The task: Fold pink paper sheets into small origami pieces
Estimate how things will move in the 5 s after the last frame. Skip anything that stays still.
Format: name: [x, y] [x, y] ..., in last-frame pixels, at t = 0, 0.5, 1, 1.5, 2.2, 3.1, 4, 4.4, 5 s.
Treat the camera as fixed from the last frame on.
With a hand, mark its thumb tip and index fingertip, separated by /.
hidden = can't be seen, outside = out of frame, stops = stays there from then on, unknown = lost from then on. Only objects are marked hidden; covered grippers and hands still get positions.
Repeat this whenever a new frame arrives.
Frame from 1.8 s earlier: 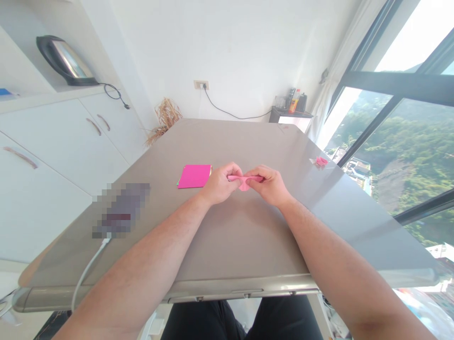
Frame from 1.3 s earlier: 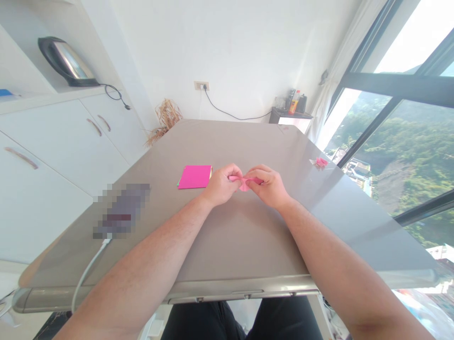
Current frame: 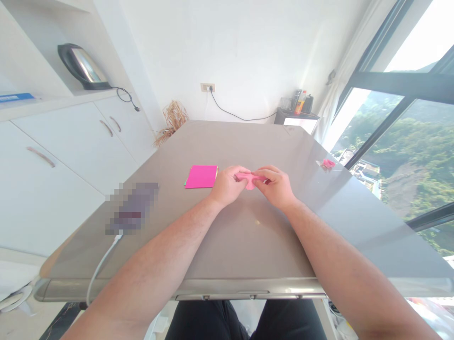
left hand: [245, 181]/[250, 174] [248, 181]/[250, 178] [249, 181]/[249, 179] [248, 181]/[248, 179] [250, 182]/[251, 182] [250, 182]/[249, 176] [255, 178]/[251, 186] stops

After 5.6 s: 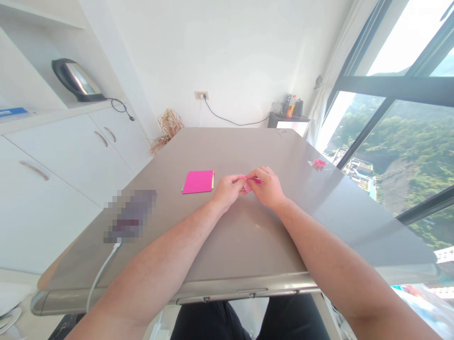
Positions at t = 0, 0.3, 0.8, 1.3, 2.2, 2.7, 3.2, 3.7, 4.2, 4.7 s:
left hand: [247, 182]/[248, 189] [246, 182]/[250, 187] [244, 174]/[249, 177] [247, 181]/[248, 168] [250, 187]/[246, 184] [248, 186]/[244, 183] [247, 184]/[245, 182] [242, 183]/[243, 179] [246, 175]/[242, 178] [249, 178]/[244, 181]

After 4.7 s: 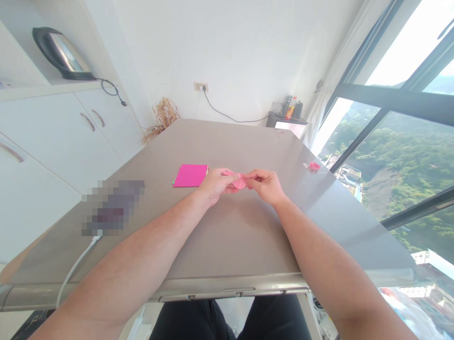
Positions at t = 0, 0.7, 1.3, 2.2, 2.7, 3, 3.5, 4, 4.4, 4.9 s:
right hand: [247, 181]/[243, 180] [248, 175]/[249, 173] [246, 176]/[248, 178] [248, 177]/[249, 181] [242, 178]/[244, 181] stops

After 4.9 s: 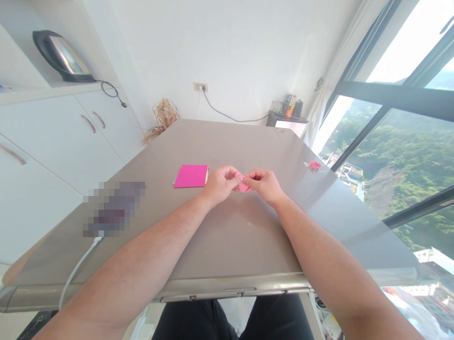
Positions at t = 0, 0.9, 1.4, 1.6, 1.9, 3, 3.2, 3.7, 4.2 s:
right hand: [242, 180]/[245, 183] [246, 180]/[245, 182] [246, 178]/[250, 181] [247, 177]/[250, 179] [248, 177]/[248, 165] [247, 181]/[245, 179] [245, 180]/[244, 174] [245, 177]/[248, 179] [243, 177]/[247, 181]

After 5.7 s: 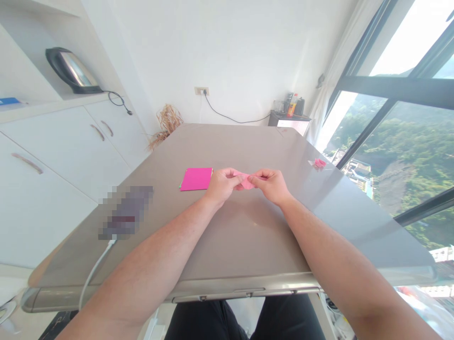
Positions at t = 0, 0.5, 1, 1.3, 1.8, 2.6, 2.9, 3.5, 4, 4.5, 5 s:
left hand: [247, 176]/[244, 179] [244, 174]/[246, 178] [249, 180]/[247, 181] [245, 178]/[242, 180] [239, 172]/[243, 175] [241, 172]/[238, 170] [243, 177]/[243, 175] [240, 180]/[242, 175] [241, 179]/[240, 175] [241, 172]/[239, 175] [244, 177]/[240, 176]
right hand: [249, 178]/[251, 183] [251, 178]/[254, 182] [248, 180]/[251, 184] [248, 179]/[253, 184] [258, 170]/[259, 167] [252, 174]/[251, 176] [249, 179]/[244, 178] [250, 178]/[245, 175] [255, 179]/[250, 175] [257, 176]/[250, 174] [251, 174]/[251, 178]

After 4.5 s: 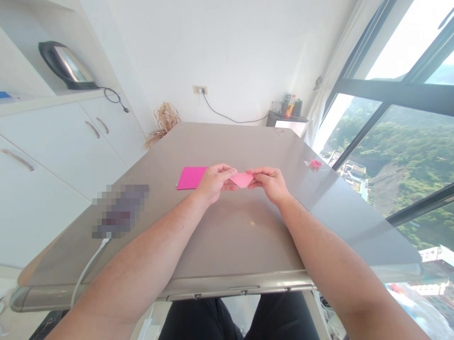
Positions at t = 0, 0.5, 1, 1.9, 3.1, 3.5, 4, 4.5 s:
right hand: [253, 176]/[247, 174] [248, 173]/[248, 177] [245, 178]/[243, 179] [248, 177]/[248, 180] stops

